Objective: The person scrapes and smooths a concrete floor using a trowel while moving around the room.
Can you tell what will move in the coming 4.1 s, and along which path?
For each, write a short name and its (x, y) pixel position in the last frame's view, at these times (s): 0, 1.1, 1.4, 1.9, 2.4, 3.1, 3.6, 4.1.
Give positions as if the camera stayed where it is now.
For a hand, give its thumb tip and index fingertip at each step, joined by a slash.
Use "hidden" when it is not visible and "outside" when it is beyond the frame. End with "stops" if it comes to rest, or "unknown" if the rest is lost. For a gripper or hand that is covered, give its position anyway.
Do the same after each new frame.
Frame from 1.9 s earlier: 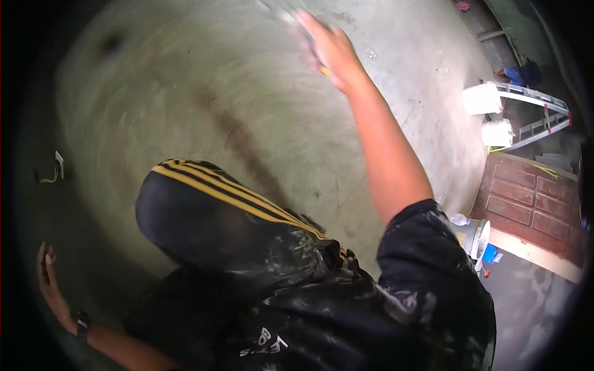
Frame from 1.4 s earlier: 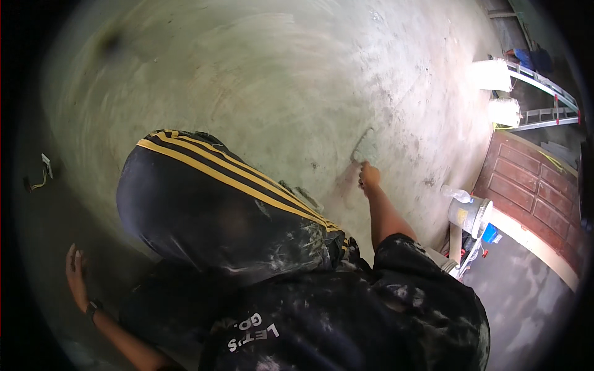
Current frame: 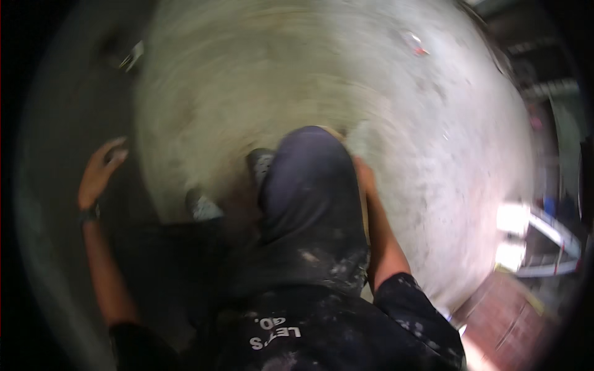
pointed steel trowel: (359, 144) (243, 92) (242, 119) (444, 176) (451, 342) (422, 359) outside outside
left hand: (122, 154)/(122, 141) (165, 165)/(165, 158) (177, 230)/(179, 218) (72, 89)/(81, 86) (72, 96)/(82, 94) (145, 18)/(148, 32) outside outside
right hand: (354, 154)/(351, 164) (248, 118)/(268, 120) (239, 152)/(261, 157) (431, 221)/(426, 244) (431, 355)/outside (401, 370)/outside outside outside

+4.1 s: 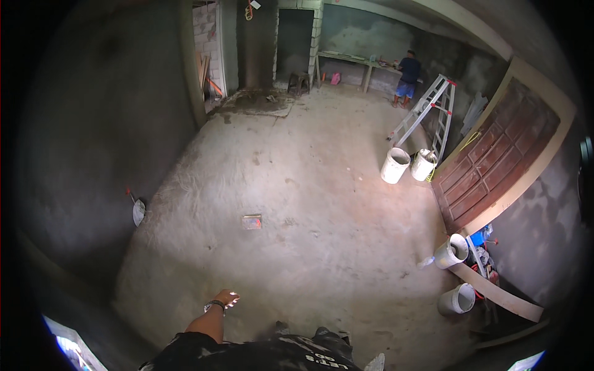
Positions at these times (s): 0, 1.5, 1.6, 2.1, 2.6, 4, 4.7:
pointed steel trowel: (376, 364) (437, 298) (437, 294) (401, 352) (437, 322) (421, 342) (415, 331)
left hand: (239, 296)/(238, 298) (374, 252)/(371, 249) (386, 248)/(383, 247) (379, 228)/(375, 228) (453, 281)/(445, 277) (431, 334)/(435, 332) (425, 324)/(430, 323)
right hand: (376, 363)/(372, 369) (430, 308)/(425, 312) (429, 305)/(424, 309) (396, 349)/(384, 353) (434, 314)/(424, 316) (372, 337)/(359, 337) (348, 344)/(341, 347)

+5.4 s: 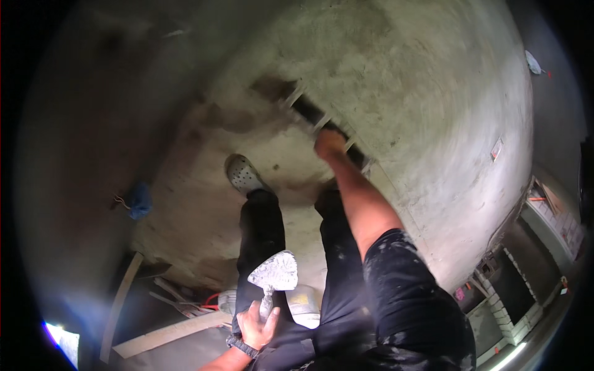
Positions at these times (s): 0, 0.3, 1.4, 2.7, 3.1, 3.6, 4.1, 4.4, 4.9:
pointed steel trowel: (275, 275) (252, 279) (280, 209) (497, 140) (502, 153) (498, 159) (521, 161) (521, 169) (516, 166)
hollow concrete block: (327, 127) (275, 170) (288, 168) (288, 168) hidden hidden hidden hidden hidden
left hand: (276, 310)/(262, 311) (256, 312)/(246, 313) (265, 255)/(240, 235) (426, 91)/(429, 78) (424, 101)/(429, 87) (449, 224)/(457, 197) (409, 180)/(420, 160) (416, 188)/(425, 173) (405, 166)/(409, 153)
right hand: (320, 144)/(322, 142) (268, 188)/(270, 185) outside/(337, 367) (479, 141)/(467, 145) (477, 151)/(470, 154) (473, 152)/(467, 158) (501, 156)/(495, 152) (510, 160)/(505, 154) (512, 164)/(508, 159)

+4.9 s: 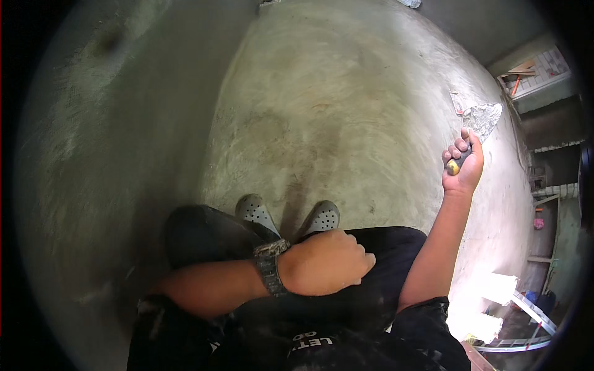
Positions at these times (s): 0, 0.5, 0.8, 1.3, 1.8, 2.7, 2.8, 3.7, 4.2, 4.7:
left hand: (359, 282)/(356, 265) (366, 295)/(362, 280) (366, 289)/(361, 276) (361, 277)/(357, 271) (374, 276)/(367, 271) (372, 276)/(367, 268) (370, 278)/(363, 271) outside/(368, 340) (400, 313)/(386, 271) (407, 286)/(374, 276)

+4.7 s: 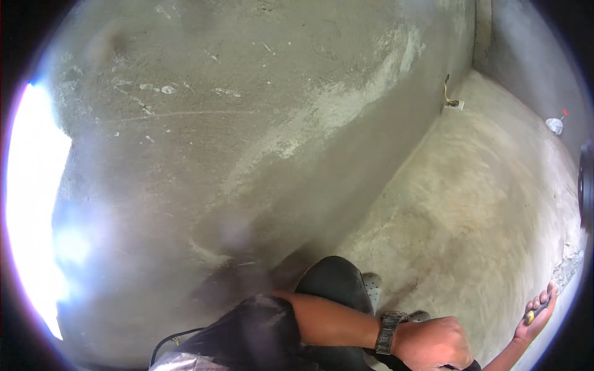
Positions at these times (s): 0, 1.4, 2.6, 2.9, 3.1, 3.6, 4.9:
pointed steel trowel: (562, 276) (560, 251) (493, 309) (467, 297) (478, 300) (487, 301) (472, 292)
left hand: outside/(446, 364) (434, 365)/(442, 352) (419, 303)/(420, 296) (414, 294)/(414, 288) (411, 301)/(412, 294) (408, 305)/(410, 299) (406, 305)/(411, 299)
right hand: (555, 288)/(552, 281) (557, 265)/(543, 265) (490, 314)/(483, 327) (465, 308)/(465, 315) (469, 311)/(466, 320) (476, 313)/(475, 315) (474, 305)/(470, 312)

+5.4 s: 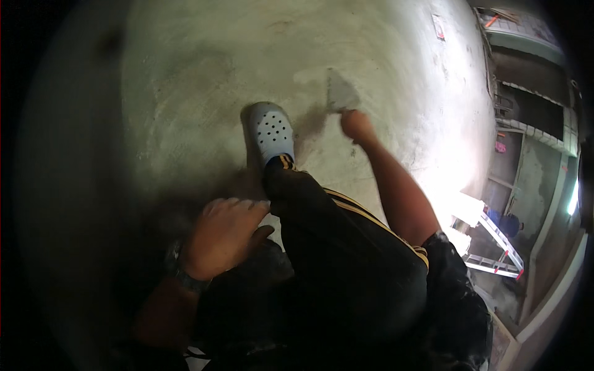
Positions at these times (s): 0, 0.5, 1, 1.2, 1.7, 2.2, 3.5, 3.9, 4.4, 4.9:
pointed steel trowel: (342, 95) (347, 87) (355, 83) (313, 84) (283, 94) (335, 86) (309, 94) (344, 96) (365, 100) (360, 101)
right hand: (337, 117)/(343, 123) (354, 104)/(354, 107) (353, 102)/(354, 108) (329, 99)/(327, 102) (305, 110)/(307, 112) (339, 112)/(339, 115) (323, 111)/(329, 117) (338, 119)/(341, 125) (359, 118)/(363, 122) (356, 117)/(358, 126)

